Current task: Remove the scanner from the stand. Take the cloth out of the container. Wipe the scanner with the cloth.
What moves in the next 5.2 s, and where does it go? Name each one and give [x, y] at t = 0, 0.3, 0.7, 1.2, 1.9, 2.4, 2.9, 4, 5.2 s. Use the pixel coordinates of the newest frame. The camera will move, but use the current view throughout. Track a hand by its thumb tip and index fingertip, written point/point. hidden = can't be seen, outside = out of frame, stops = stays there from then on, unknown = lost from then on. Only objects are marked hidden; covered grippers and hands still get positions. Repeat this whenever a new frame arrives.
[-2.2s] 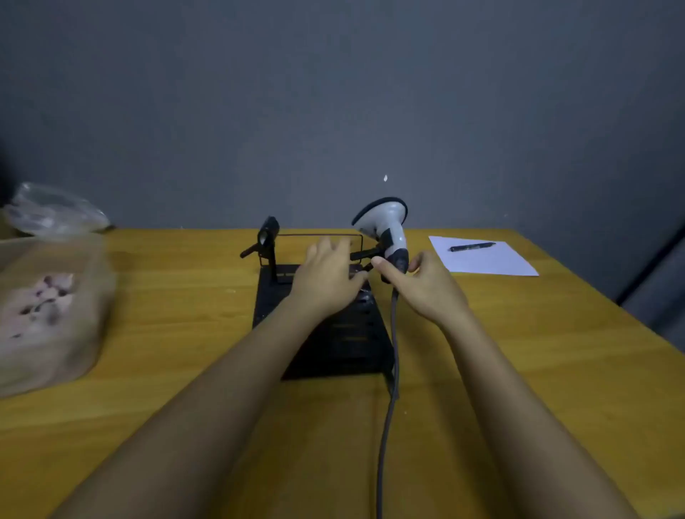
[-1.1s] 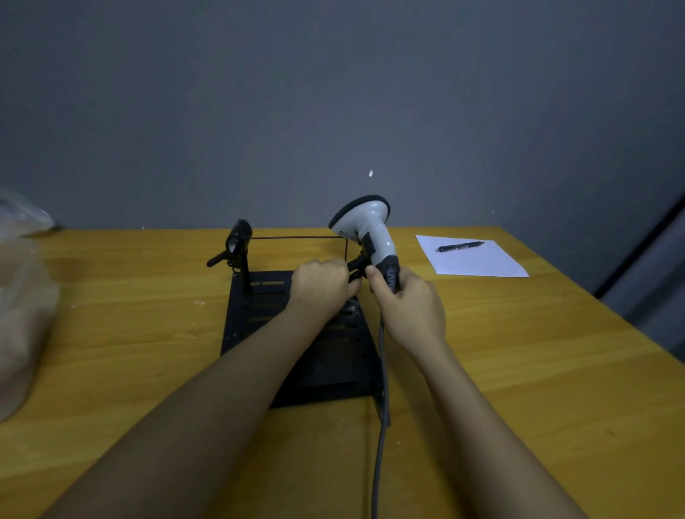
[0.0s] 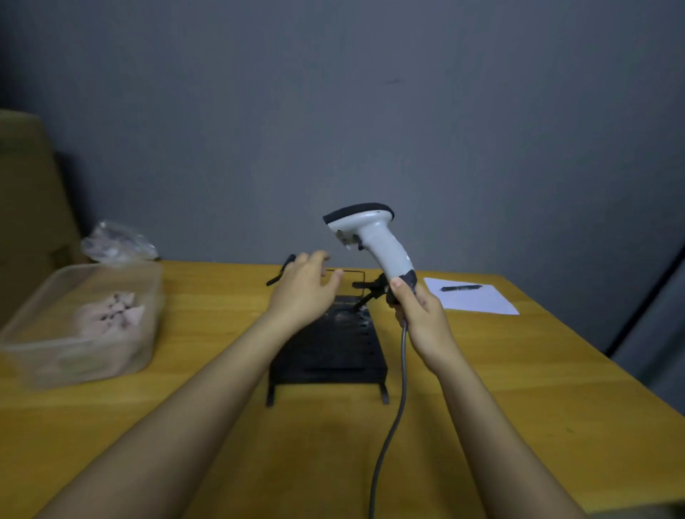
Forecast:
gray and black barcode scanner: [378, 240] [310, 262] [270, 302] [240, 327] [203, 298] [163, 238] [170, 243] [215, 163] [266, 361]
pink cloth: [109, 324] [109, 324] [109, 324] [109, 324] [109, 324] [109, 324] [134, 330] [109, 196] [225, 424]
left hand: [340, 263]/[328, 249] [291, 300]/[288, 269] [257, 343]/[251, 298] [239, 362]/[236, 324] [175, 342]/[186, 310] [92, 307]/[105, 301] [135, 315]/[132, 313] [49, 42]/[57, 44] [200, 336]/[201, 335]
right hand: [394, 279]/[391, 297] [332, 323]/[326, 337] [299, 380]/[298, 379] [258, 397]/[268, 417] [242, 353]/[270, 371] [190, 271]/[218, 284] [188, 274]/[210, 283] [233, 205]/[265, 235] [295, 408]/[326, 407]

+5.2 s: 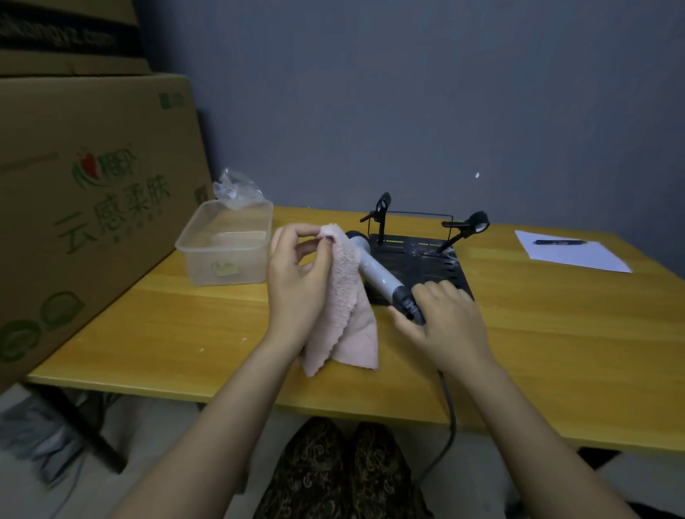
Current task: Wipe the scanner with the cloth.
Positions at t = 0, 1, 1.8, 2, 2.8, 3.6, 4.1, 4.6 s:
gray and black barcode scanner: [370, 268] [346, 267] [380, 311] [398, 304] [397, 318] [408, 254] [338, 265] [331, 260]
pink cloth: [342, 305] [367, 293] [343, 346] [350, 344] [348, 364] [385, 355] [385, 355] [402, 274]
left hand: [325, 235]/[327, 232] [381, 289]/[400, 254] [372, 350]/[389, 325] [395, 310]/[396, 304] [392, 342]/[395, 327] [406, 309]/[388, 277] [344, 271]/[357, 278] [329, 273]/[345, 274]
right hand: [394, 308]/[420, 311] [397, 299]/[414, 322] [403, 332]/[424, 324] [400, 319]/[426, 325] [407, 323]/[428, 316] [439, 288]/[446, 316] [402, 295]/[391, 303] [393, 273]/[408, 248]

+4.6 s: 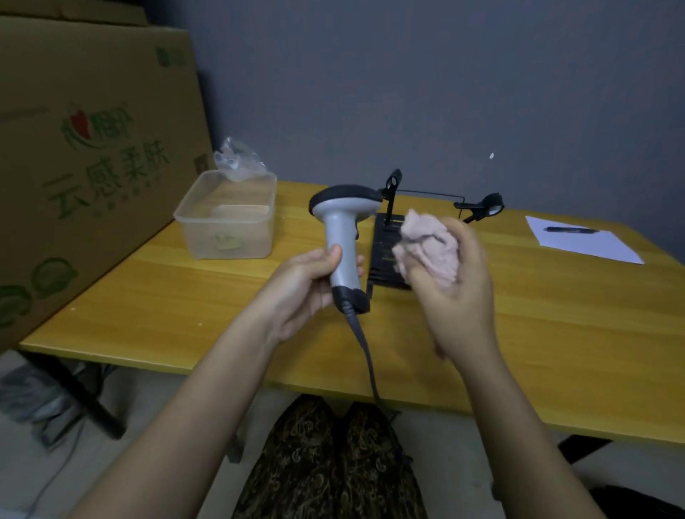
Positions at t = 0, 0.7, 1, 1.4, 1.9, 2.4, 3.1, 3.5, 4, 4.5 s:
gray and black barcode scanner: [342, 234] [366, 225] [380, 217] [375, 225] [366, 223] [361, 221] [386, 209] [377, 214] [390, 217] [385, 217]
pink cloth: [428, 248] [433, 284] [424, 277] [419, 261] [423, 300] [391, 264] [409, 283] [425, 273] [409, 308] [461, 254]
left hand: [340, 248]/[356, 250] [364, 244]/[382, 246] [375, 239]/[394, 242] [372, 230]/[391, 243] [356, 230]/[377, 236] [356, 230]/[377, 233] [378, 213]/[398, 224] [378, 218]/[389, 226] [390, 235]/[406, 244] [401, 236]/[401, 231]
right hand: [410, 250]/[428, 223] [424, 286]/[411, 271] [410, 278]/[402, 262] [399, 244]/[402, 243] [405, 276]/[397, 276] [381, 234]/[380, 242] [393, 260]/[391, 264] [397, 275]/[408, 267] [397, 284]/[407, 263] [451, 246]/[460, 220]

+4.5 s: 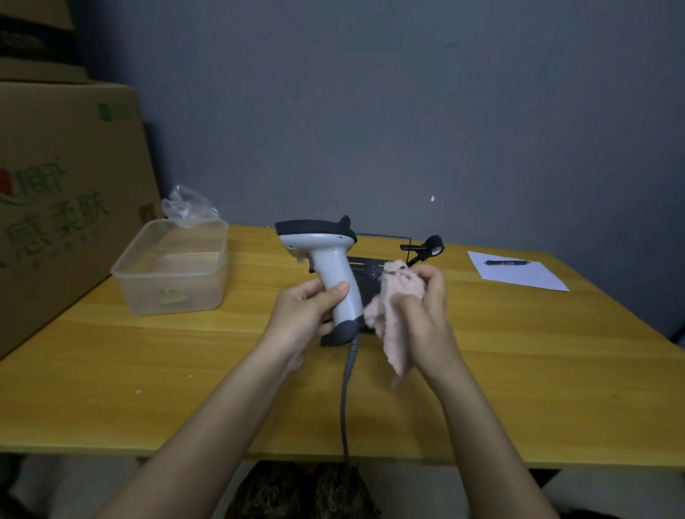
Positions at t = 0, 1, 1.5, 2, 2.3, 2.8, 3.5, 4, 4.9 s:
gray and black barcode scanner: [331, 268] [318, 269] [323, 270] [329, 269] [333, 268] [315, 279] [319, 273] [316, 278] [324, 276]
pink cloth: [394, 310] [342, 339] [356, 329] [372, 326] [384, 339] [354, 346] [396, 317] [393, 294] [345, 241]
left hand: [347, 286]/[348, 280] [336, 288]/[320, 286] [343, 288]/[330, 291] [347, 293]/[336, 290] [342, 290]/[344, 281] [337, 283]/[340, 298] [312, 291]/[333, 285] [308, 271]/[322, 284] [306, 258]/[341, 288]
right hand: [392, 296]/[398, 271] [340, 365]/[333, 341] [330, 335]/[345, 314] [357, 313]/[371, 304] [373, 310]/[383, 296] [338, 325]/[338, 303] [397, 283]/[401, 274] [393, 258]/[400, 246] [336, 255]/[341, 228]

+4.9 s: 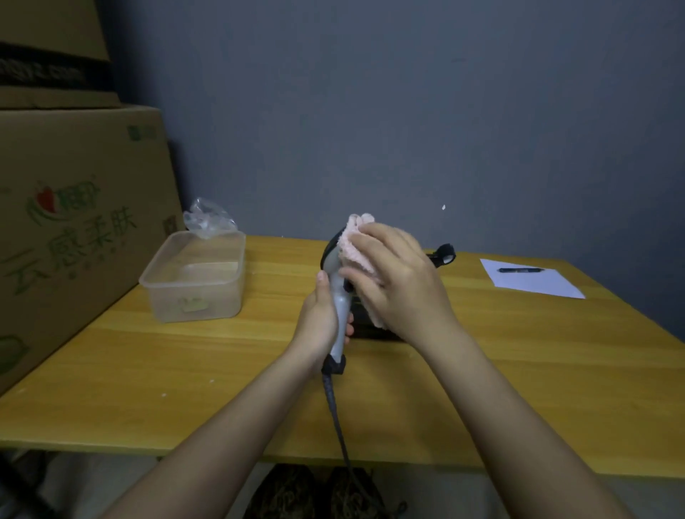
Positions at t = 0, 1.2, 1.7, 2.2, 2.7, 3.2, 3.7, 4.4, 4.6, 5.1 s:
pink cloth: [359, 251] [379, 246] [377, 253] [381, 270] [386, 271] [385, 259] [400, 254] [394, 266] [388, 273] [396, 264]
left hand: [322, 268]/[355, 296] [317, 261]/[343, 295] [318, 261]/[341, 284] [311, 264]/[336, 297] [321, 264]/[341, 300] [320, 262]/[336, 306] [314, 258]/[341, 296] [319, 266]/[340, 295] [324, 268]/[338, 296] [321, 262]/[340, 288]
right hand: [350, 265]/[355, 240] [376, 250]/[381, 237] [375, 255]/[373, 242] [393, 271]/[387, 270] [378, 261]/[377, 243] [394, 266]/[394, 256] [392, 251]/[396, 230] [390, 262]/[392, 245] [374, 262]/[380, 248] [387, 260]/[390, 253]

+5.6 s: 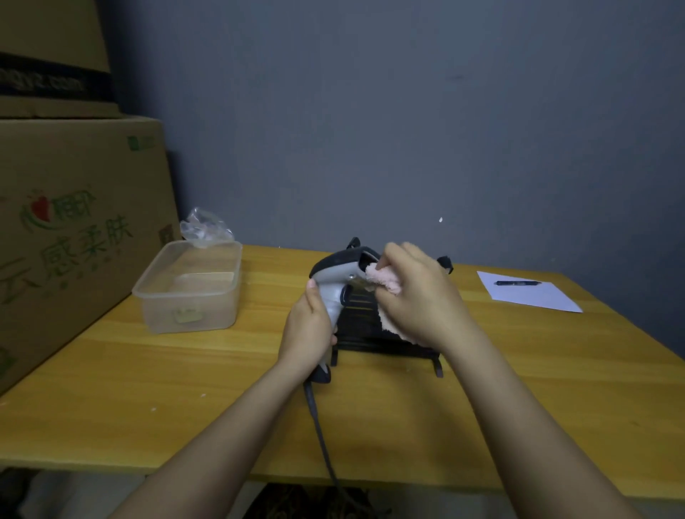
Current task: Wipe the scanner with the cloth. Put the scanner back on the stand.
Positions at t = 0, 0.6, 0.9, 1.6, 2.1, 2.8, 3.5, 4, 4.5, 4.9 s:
gray and black barcode scanner: [332, 294] [329, 290] [334, 292] [377, 278] [437, 233] [467, 215] [453, 246] [440, 259] stops
pink cloth: [385, 284] [388, 271] [400, 273] [438, 355] [460, 331] [471, 287] [466, 307] [458, 316] [467, 314] [482, 302]
left hand: [311, 276]/[330, 304] [307, 270]/[332, 294] [315, 275]/[331, 306] [380, 300]/[384, 295] [448, 252]/[434, 237] [434, 240]/[437, 227] [425, 283]/[418, 279] [426, 282]/[418, 280] [424, 281]/[416, 271] [425, 277]/[416, 255]
right hand: [385, 281]/[382, 273] [389, 266]/[393, 265] [396, 267]/[403, 266] [439, 309]/[418, 320] [435, 289]/[459, 289] [460, 247]/[471, 267] [450, 267]/[450, 283] [439, 278]/[447, 299] [443, 273]/[462, 300] [476, 258]/[474, 268]

